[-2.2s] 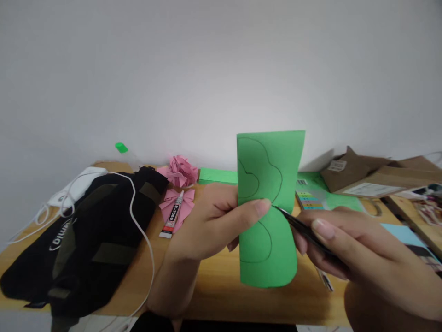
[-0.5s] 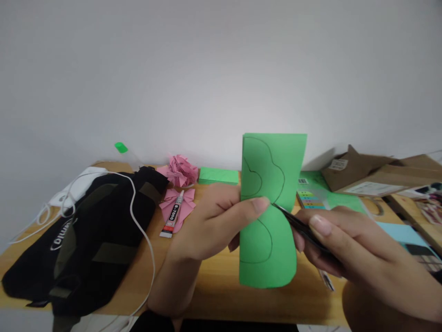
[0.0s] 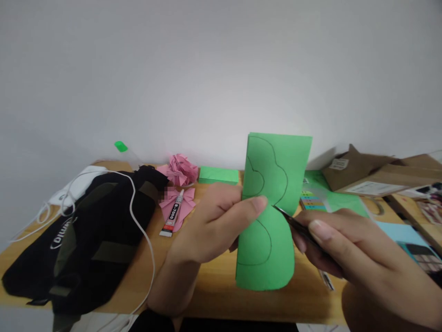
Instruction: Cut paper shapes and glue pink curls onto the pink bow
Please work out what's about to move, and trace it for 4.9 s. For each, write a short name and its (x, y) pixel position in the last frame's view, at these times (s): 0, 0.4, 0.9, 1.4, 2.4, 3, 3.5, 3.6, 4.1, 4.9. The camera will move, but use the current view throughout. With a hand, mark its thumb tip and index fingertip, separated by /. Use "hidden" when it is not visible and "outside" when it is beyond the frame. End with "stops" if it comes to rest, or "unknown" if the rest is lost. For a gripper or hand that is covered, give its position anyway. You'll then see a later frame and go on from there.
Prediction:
folded green paper with drawn outlines: (269, 208) (271, 210) (269, 194) (260, 181) (262, 178) (269, 188) (272, 191) (274, 192) (290, 181) (300, 172)
black thread snips: (307, 235) (308, 236) (300, 226) (341, 188) (294, 185) (299, 198) (305, 198) (307, 199) (325, 188) (327, 197)
left hand: (266, 196)/(243, 237) (269, 198)/(241, 243) (259, 173)/(233, 209) (264, 157)/(252, 185) unknown
right hand: (305, 218)/(311, 260) (307, 225)/(310, 265) (299, 212)/(306, 253) (368, 168)/(310, 196) (268, 185)/(284, 205) (270, 198)/(291, 218) (273, 197)/(300, 218) (273, 196)/(303, 218) (290, 184)/(302, 201) (286, 190)/(298, 212)

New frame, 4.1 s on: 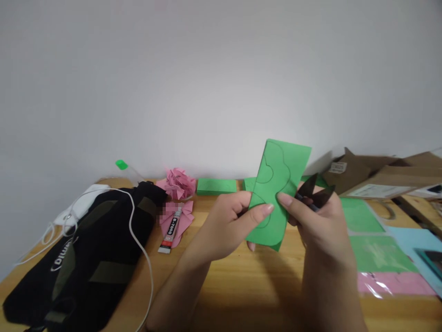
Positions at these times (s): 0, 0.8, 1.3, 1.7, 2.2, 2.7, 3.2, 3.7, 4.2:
folded green paper with drawn outlines: (276, 193) (284, 183) (246, 167) (247, 165) (258, 170) (264, 172) (264, 172) (261, 170) (259, 172)
black thread snips: (311, 198) (311, 209) (306, 208) (273, 213) (277, 211) (277, 210) (276, 209) (272, 206) (270, 207)
left hand: (278, 204)/(259, 230) (274, 199)/(274, 218) (249, 177)/(254, 188) (245, 180)/(253, 187) (252, 188)/(250, 207) (256, 196)/(265, 214) (253, 194)/(253, 212) (252, 194)/(244, 216) (249, 194)/(242, 218)
right hand: (276, 195)/(291, 212) (272, 202)/(284, 225) (333, 197)/(287, 223) (273, 208)/(264, 229) (276, 202)/(277, 235) (280, 204)/(273, 231) (277, 203)/(292, 239) (273, 201)/(293, 240) (273, 203)/(296, 238)

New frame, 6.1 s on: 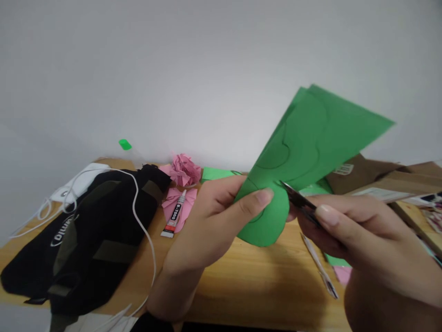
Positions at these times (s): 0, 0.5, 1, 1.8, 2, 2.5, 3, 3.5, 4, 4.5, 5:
folded green paper with drawn outlines: (298, 160) (270, 161) (290, 178) (290, 202) (288, 200) (283, 189) (264, 167) (257, 158) (253, 159) (264, 163) (268, 167)
black thread snips: (325, 190) (350, 169) (338, 183) (333, 188) (329, 187) (339, 177) (381, 191) (324, 184) (326, 185) (338, 184) (335, 186)
left hand: (271, 189)/(270, 216) (275, 173)/(285, 191) (295, 189)/(298, 194) (279, 181)/(271, 209) (279, 184)/(270, 214) (272, 167)/(259, 194) (251, 148)/(244, 172) (246, 150)/(246, 175) (271, 165)/(271, 181) (287, 167)/(272, 178) (291, 170)/(279, 188)

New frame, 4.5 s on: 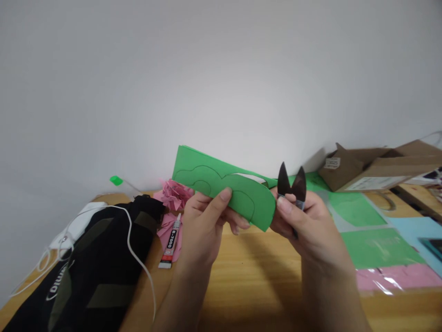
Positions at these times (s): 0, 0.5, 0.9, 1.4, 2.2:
folded green paper with drawn outlines: (223, 186) (229, 189) (226, 186) (228, 185) (237, 198)
black thread snips: (291, 196) (293, 198) (296, 196) (299, 193) (275, 200)
left hand: (240, 189)/(236, 198) (245, 191)/(243, 208) (242, 188)/(243, 205) (235, 188)/(240, 206) (234, 191)/(239, 213)
right hand: (275, 198)/(274, 215) (279, 217)/(267, 212) (278, 211)/(268, 205) (267, 199)/(282, 212) (288, 199)/(259, 216)

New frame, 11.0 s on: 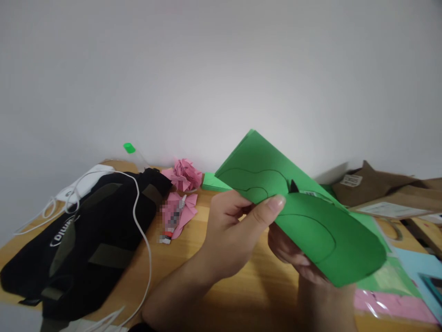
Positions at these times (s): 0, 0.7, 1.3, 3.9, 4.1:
folded green paper with drawn outlines: (294, 203) (294, 203) (297, 205) (275, 193) (257, 179)
black thread snips: (294, 189) (292, 187) (292, 187) hidden (328, 211)
left hand: (283, 196)/(267, 232) (284, 194)/(273, 238) (283, 195)/(263, 242) (268, 186)/(253, 218) (253, 173)/(239, 211)
right hand: (300, 206)/(294, 235) (291, 207)/(291, 240) (292, 211)/(285, 239) unknown

